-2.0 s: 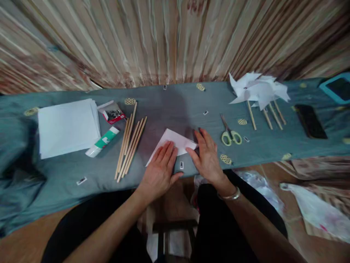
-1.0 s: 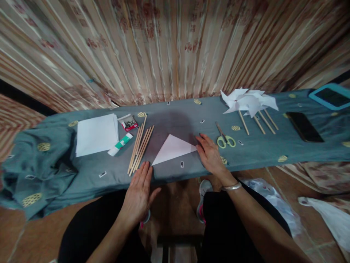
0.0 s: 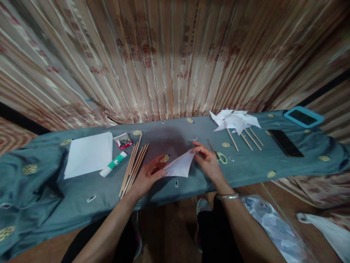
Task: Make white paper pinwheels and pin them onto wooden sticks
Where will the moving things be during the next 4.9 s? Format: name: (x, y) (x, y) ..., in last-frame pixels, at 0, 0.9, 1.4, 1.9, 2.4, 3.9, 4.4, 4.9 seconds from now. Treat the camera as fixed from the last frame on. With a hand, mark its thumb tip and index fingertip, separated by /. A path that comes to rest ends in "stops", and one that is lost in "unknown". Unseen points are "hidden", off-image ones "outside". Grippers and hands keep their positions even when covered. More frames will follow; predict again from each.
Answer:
creased white paper square: (181, 164) (154, 142) (153, 141) (156, 140) (156, 138) (148, 132) (154, 133) (156, 134)
green-handled scissors: (217, 153) (214, 153) (215, 154) (200, 156) (199, 144) (176, 170) stops
left hand: (168, 170)/(167, 157) (147, 150)/(146, 149) (144, 150)/(144, 148) (149, 149)/(147, 144) (151, 148)/(150, 142) (139, 141)/(139, 139) (145, 142)/(145, 140) (148, 143)/(147, 141)
right hand: (193, 155)/(191, 153) (216, 154)/(217, 154) (216, 161)/(219, 156) (202, 161)/(201, 155) (197, 144)/(197, 142) (175, 178)/(168, 173) stops

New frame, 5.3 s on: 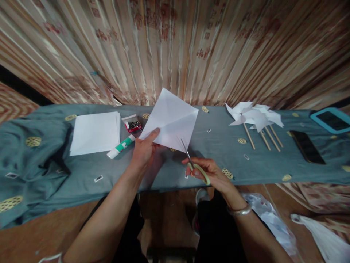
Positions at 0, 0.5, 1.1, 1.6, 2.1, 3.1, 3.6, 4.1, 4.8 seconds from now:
creased white paper square: (171, 121) (171, 122) (170, 121) (174, 125) (175, 126) (180, 131) (180, 131) (179, 131) (184, 151)
green-handled scissors: (191, 162) (192, 164) (191, 162) (191, 162) (192, 161) (193, 161) (193, 161) (192, 161) (220, 147)
left hand: (162, 129)/(160, 126) (162, 129)/(159, 128) (161, 130)/(159, 127) (165, 133)/(163, 129) (166, 134)/(163, 130) (171, 137)/(168, 134) (171, 137)/(169, 136) (170, 136)/(167, 134) (176, 149)/(174, 146)
right hand: (190, 172)/(183, 165) (188, 175)/(183, 166) (186, 176)/(183, 165) (187, 175)/(183, 165) (188, 173)/(184, 164) (188, 170)/(185, 166) (188, 170)/(185, 165) (187, 171)/(185, 166) (207, 156)/(209, 143)

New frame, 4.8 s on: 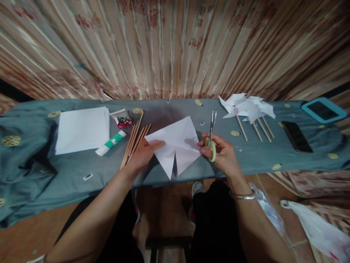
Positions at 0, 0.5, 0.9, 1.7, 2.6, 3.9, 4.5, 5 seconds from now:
creased white paper square: (175, 145) (180, 143) (179, 133) (146, 113) (158, 118) (159, 121) (160, 122) (162, 123)
green-handled scissors: (211, 140) (209, 139) (203, 135) (177, 165) (177, 160) stops
left hand: (166, 144)/(165, 141) (167, 137)/(171, 138) (185, 146)/(183, 143) (153, 125)/(146, 118) (163, 130)/(151, 116) (163, 132)/(155, 122) (164, 134)/(158, 126) (166, 135)/(159, 124)
right hand: (198, 150)/(200, 137) (195, 146)/(200, 140) (189, 140)/(196, 134) (168, 176)/(169, 168) (170, 169)/(169, 165) (167, 171)/(169, 164) stops

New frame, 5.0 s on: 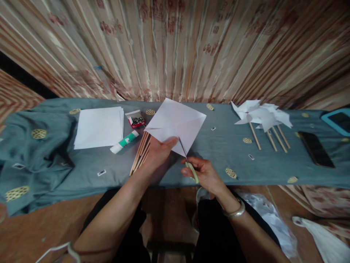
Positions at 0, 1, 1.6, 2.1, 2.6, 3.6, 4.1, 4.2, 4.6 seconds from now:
creased white paper square: (176, 126) (178, 129) (180, 129) (180, 130) (177, 131) (183, 144) (175, 134) (170, 129) (161, 120)
green-handled scissors: (188, 161) (188, 161) (188, 160) (188, 160) (186, 163) (215, 146) (206, 145) (204, 146) (194, 168)
left hand: (179, 138)/(172, 126) (181, 141)/(173, 129) (182, 142)/(176, 134) (183, 143)/(177, 136) (179, 141)/(173, 132) (174, 146)/(174, 141) (175, 139)/(170, 128) (166, 133)/(164, 124) (155, 126)/(156, 120)
right hand: (179, 173)/(180, 165) (179, 170)/(179, 165) (179, 170)/(180, 165) (179, 168)/(181, 167) (176, 172)/(176, 166) (200, 149)/(202, 146) (191, 146)/(196, 142) (193, 147)/(192, 146) (190, 173)/(183, 171)

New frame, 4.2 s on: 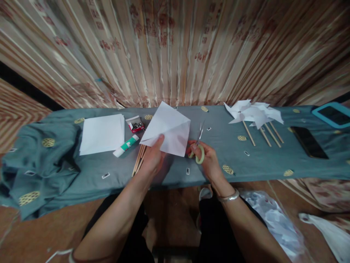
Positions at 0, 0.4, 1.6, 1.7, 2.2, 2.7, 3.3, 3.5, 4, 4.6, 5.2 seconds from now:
creased white paper square: (167, 131) (158, 124) (167, 127) (167, 127) (167, 127) (165, 126) (165, 127) (164, 127) (163, 126) (168, 129) (168, 128)
green-handled scissors: (199, 145) (191, 165) (189, 164) (189, 165) (189, 165) (188, 165) (187, 165) (187, 165) stops
left hand: (163, 135)/(161, 127) (154, 129)/(154, 123) (163, 132)/(162, 126) (162, 132)/(162, 126) (162, 133)/(163, 127) (160, 132)/(162, 127) (157, 131)/(159, 124) (157, 131)/(159, 124) (157, 130)/(158, 124) (160, 133)/(163, 128) (160, 133)/(162, 127)
right hand: (188, 145)/(188, 145) (186, 169)/(181, 169) (183, 173)/(181, 170) (183, 173)/(181, 169) (182, 175)/(180, 171) (182, 174)/(180, 171) (180, 176)/(180, 172) (179, 176)/(180, 172) (179, 175)/(180, 172) (179, 174)/(180, 170) (178, 172)/(179, 170)

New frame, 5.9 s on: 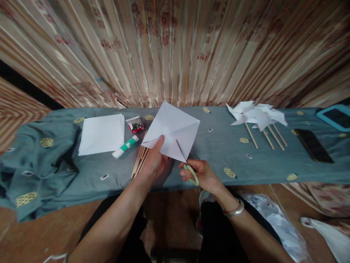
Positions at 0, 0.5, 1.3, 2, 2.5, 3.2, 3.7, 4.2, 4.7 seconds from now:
creased white paper square: (172, 132) (173, 133) (174, 135) (159, 127) (184, 155) (182, 142) (159, 122) (169, 127) (169, 129)
green-handled scissors: (186, 164) (187, 164) (188, 163) (198, 168) (212, 148) (205, 145) (187, 170) (188, 166) (188, 167)
left hand: (164, 136)/(166, 130) (165, 138)/(168, 131) (167, 138)/(169, 135) (152, 132)/(153, 125) (178, 150)/(177, 146) (189, 150)/(185, 145) (168, 135)/(154, 123) (175, 140)/(161, 124) (177, 141)/(167, 125)
right hand: (178, 174)/(179, 171) (178, 175)/(183, 171) (178, 172)/(180, 170) (194, 181)/(193, 176) (201, 155)/(204, 144) (191, 148)/(196, 143) (177, 177)/(178, 174) stops

